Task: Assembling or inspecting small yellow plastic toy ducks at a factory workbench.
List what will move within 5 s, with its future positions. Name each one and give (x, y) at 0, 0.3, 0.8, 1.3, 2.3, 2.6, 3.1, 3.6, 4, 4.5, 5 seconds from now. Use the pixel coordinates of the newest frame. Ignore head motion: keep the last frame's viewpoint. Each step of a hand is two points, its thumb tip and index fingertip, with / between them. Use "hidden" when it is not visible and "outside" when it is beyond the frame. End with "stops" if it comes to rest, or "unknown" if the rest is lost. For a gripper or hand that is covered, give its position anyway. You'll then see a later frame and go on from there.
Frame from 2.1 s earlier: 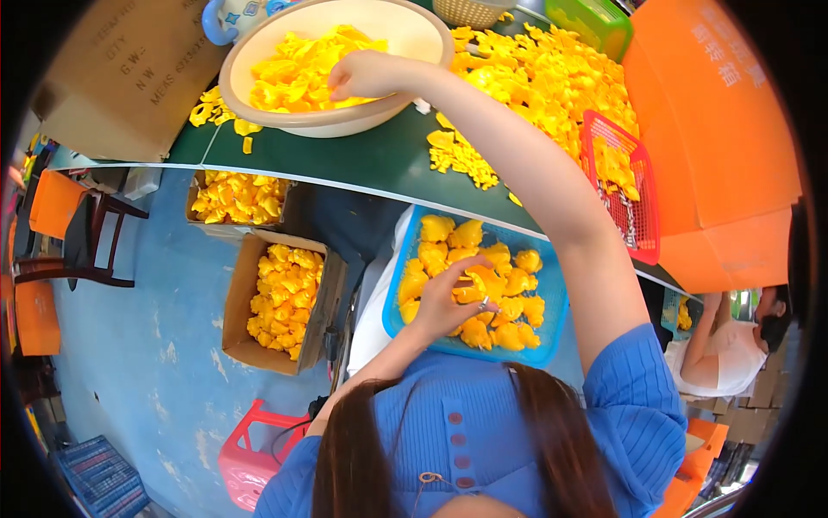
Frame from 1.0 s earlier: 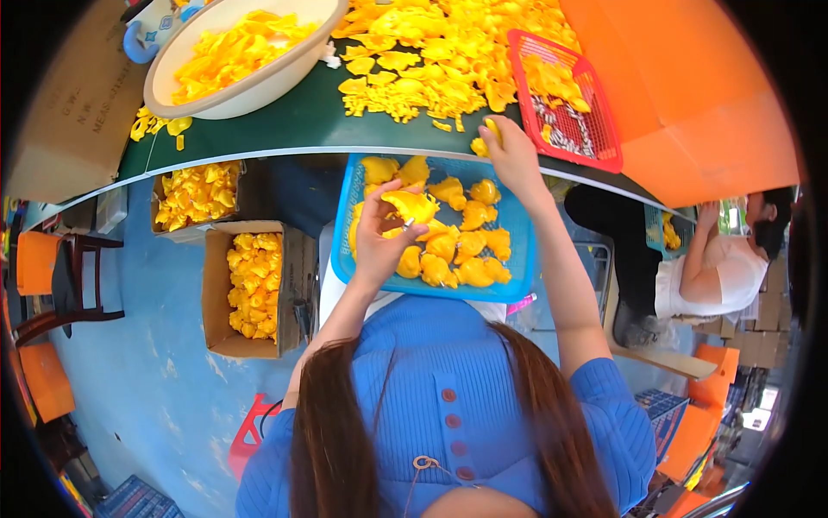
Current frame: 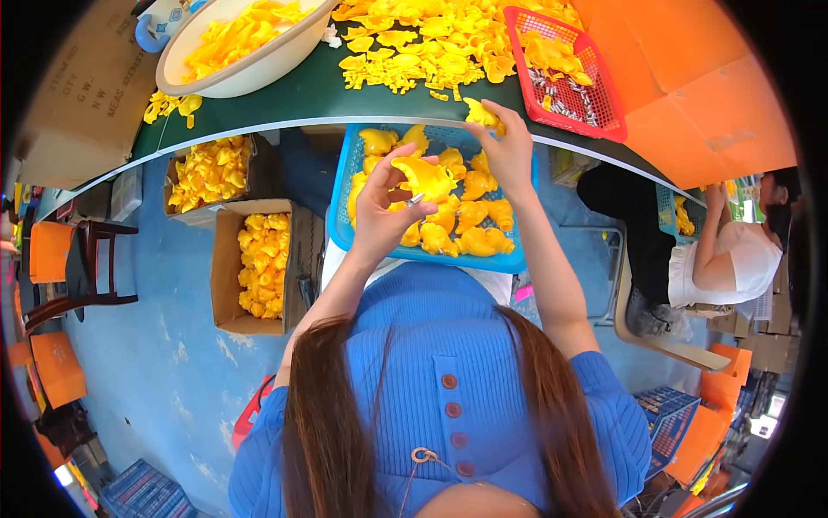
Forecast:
yellow toy body shell with metal pin: (423, 179) (426, 180) (447, 196) (449, 198) (435, 189) (444, 201) (455, 202) (455, 208) (457, 207) (451, 204) (458, 212)
yellow toy cover shell: (483, 115) (457, 175) (462, 191) (463, 193) (442, 187) (449, 200) (459, 198) (458, 204) (460, 203) (454, 202) (459, 209)
left hand: (439, 205)/(413, 146) (444, 210)/(419, 149) (460, 226)/(443, 158) (460, 227)/(443, 158) (444, 199)/(437, 167) (424, 183)/(442, 177) (463, 224)/(456, 164) (466, 234)/(459, 189) (464, 228)/(459, 190) (455, 215)/(462, 224) (471, 230)/(457, 238)
right hand: (471, 126)/(484, 105) (449, 200)/(449, 158) (457, 217)/(460, 178) (458, 218)/(459, 179) (452, 209)/(441, 174) (433, 227)/(448, 176) (466, 206)/(458, 183) (483, 202)/(479, 189) (481, 203)/(484, 194) (478, 190)/(462, 188) (458, 202)/(460, 197)

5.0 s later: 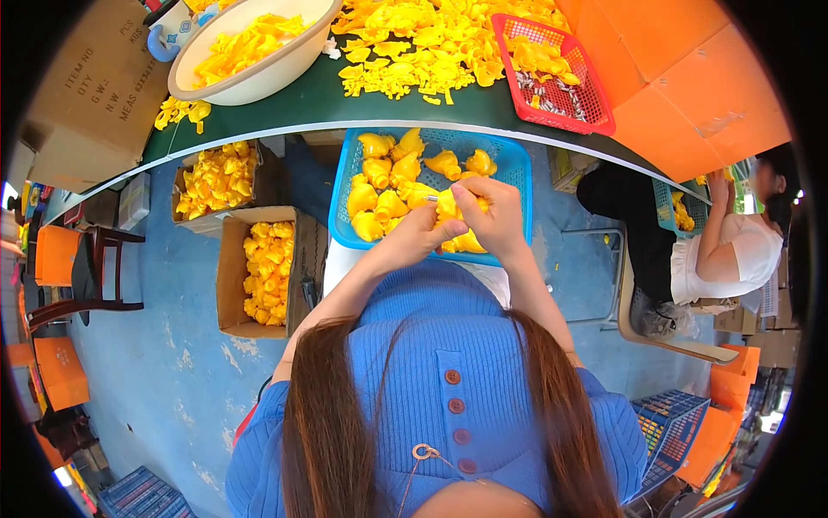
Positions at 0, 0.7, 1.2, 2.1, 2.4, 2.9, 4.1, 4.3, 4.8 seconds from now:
yellow toy body shell with metal pin: (452, 206) (454, 204) (452, 205) (446, 205) (437, 207) (437, 209) (436, 200) stops
yellow toy cover shell: (453, 203) (457, 200) (455, 201) (447, 202) (438, 205) (438, 206) (437, 197) stops
right hand: (451, 195)/(453, 192) (442, 198)/(450, 192) (444, 193)/(447, 191) (443, 186)/(449, 197) (437, 190)/(440, 203) (442, 190)/(440, 200) (443, 188)/(444, 186) stops

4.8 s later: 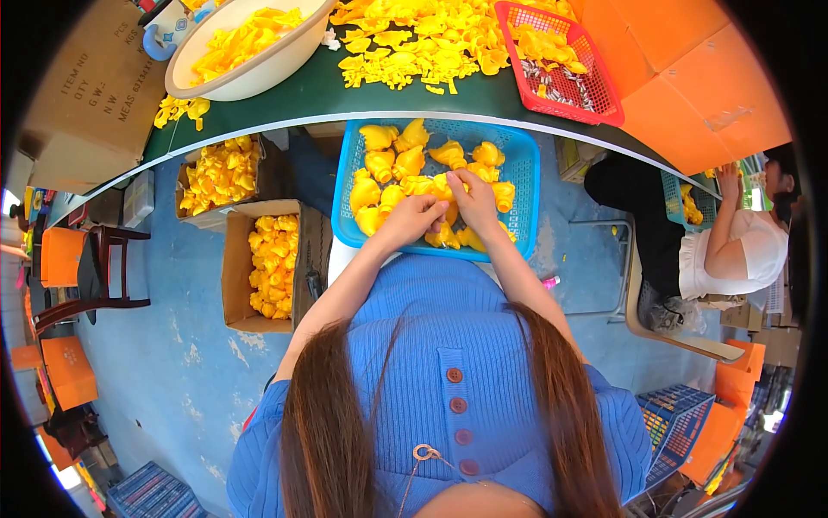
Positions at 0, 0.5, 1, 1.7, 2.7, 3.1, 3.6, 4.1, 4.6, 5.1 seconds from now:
yellow toy body shell: hidden hidden hidden hidden hidden outside (369, 10) (450, 157) (427, 165) (411, 162)
left hand: (446, 205)/(442, 221) (447, 204)/(442, 222) (447, 206)/(442, 223) (442, 175)/(438, 189) (375, 19)/(359, 16) (382, 9)/(366, 6) (379, 4)/(375, 2) (442, 189)/(450, 179) (444, 187)/(407, 125) (403, 162)/(409, 133)
right hand: (449, 178)/(451, 180) (449, 178)/(451, 179) (449, 179)/(451, 181) (446, 179)/(448, 183) (449, 188)/(450, 189) (448, 186)/(450, 186) (447, 188)/(449, 188) (476, 162)/(460, 151) (455, 179)/(447, 166) (457, 109)/(462, 94)

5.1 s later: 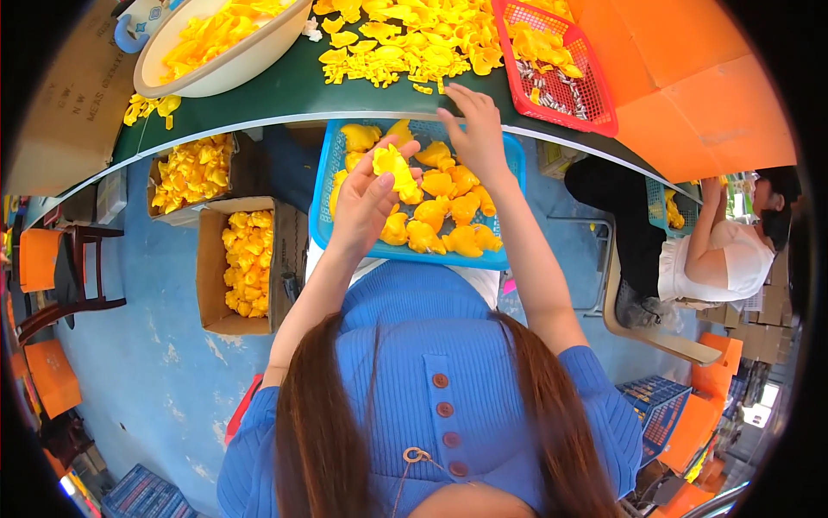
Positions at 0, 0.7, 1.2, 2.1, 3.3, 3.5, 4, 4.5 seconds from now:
yellow toy body shell: (396, 171) (403, 176) (421, 190) (422, 192) (417, 193) (416, 194) (399, 191) (406, 188)
small yellow plastic tab: (441, 85) (448, 117) (485, 163) (436, 179) hidden hidden hidden hidden
left hand: (389, 173)/(394, 138) (378, 157)/(418, 155) (404, 172)/(433, 172) (406, 177)/(421, 172) (404, 175)/(421, 175) (401, 175)/(420, 178) (381, 166)/(408, 177) (391, 166)/(415, 178)
right hand: (446, 111)/(452, 95) (455, 124)/(459, 119) (490, 158)/(489, 150) (447, 183)/(448, 162) (437, 188)/(437, 178) (436, 194)/(434, 181) (415, 213)/(416, 182) (413, 212)/(411, 171)

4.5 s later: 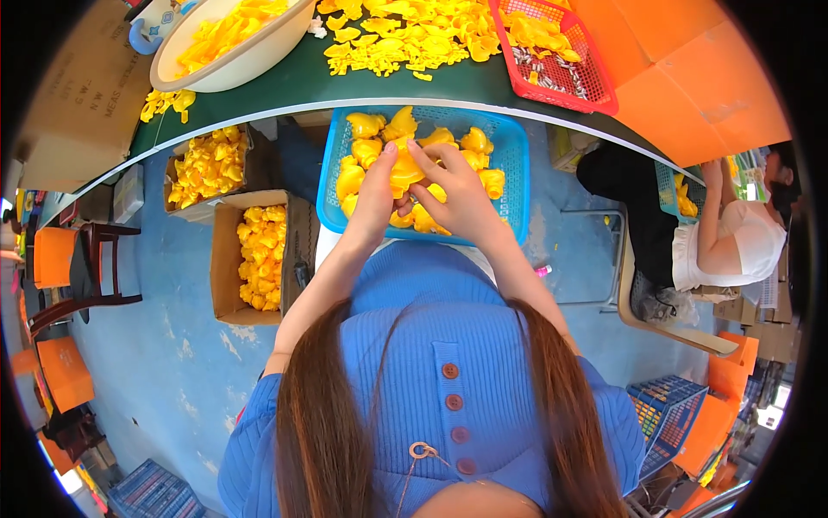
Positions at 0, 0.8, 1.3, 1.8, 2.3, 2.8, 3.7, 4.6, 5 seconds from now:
yellow toy body shell: (406, 167) (429, 158) (412, 163) (407, 169) (414, 162) (422, 162) (430, 165) (420, 157) (420, 159)
left hand: (390, 146)/(415, 158) (433, 177)/(419, 130) (384, 157)/(412, 135) (399, 149)/(426, 145) (411, 158)/(427, 140) (418, 166)/(431, 138) (438, 179)/(436, 146) (403, 151)/(422, 141) (408, 154)/(424, 141)
right hand: (414, 191)/(410, 150) (438, 183)/(441, 141) (558, 55)/(558, 48) (542, 82)/(547, 78) (552, 60)/(554, 56) (463, 154)/(458, 141) (465, 169)/(461, 161) (494, 119)/(489, 112) (520, 31)/(517, 26)

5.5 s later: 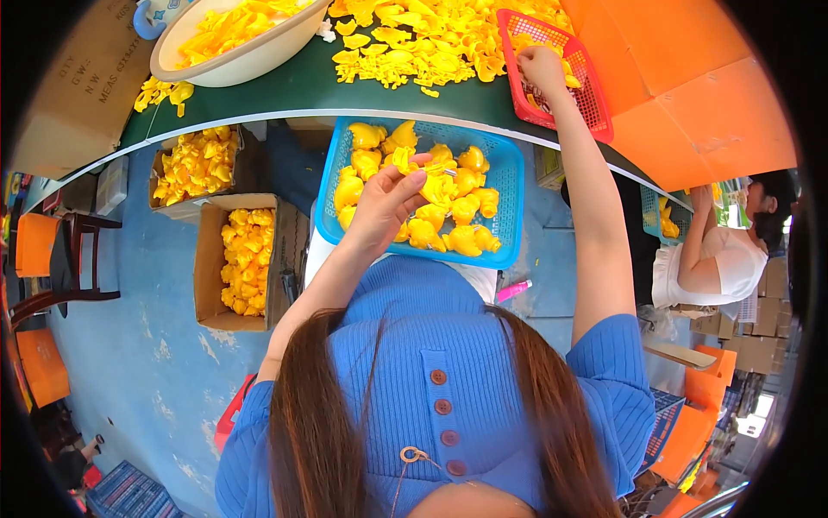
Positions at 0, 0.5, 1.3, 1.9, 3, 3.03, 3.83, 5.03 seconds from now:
yellow toy body shell: (424, 175) (421, 172) (416, 173) (430, 181) (448, 197) stops
small rounded yellow plastic part: (521, 58) (508, 117) (491, 148) (477, 172) (453, 187) stops
left hand: (416, 171)/(428, 159) (416, 172)/(429, 154) (403, 168)/(423, 151) (415, 176)/(434, 156) (451, 208)/(454, 190) (451, 208)/(454, 189) (451, 204)/(453, 187) (457, 209)/(453, 189)
right hand: (519, 59)/(520, 57) (516, 128)/(516, 127) (444, 183)/(442, 169) (479, 167)/(473, 155) (470, 187)/(470, 180) stops

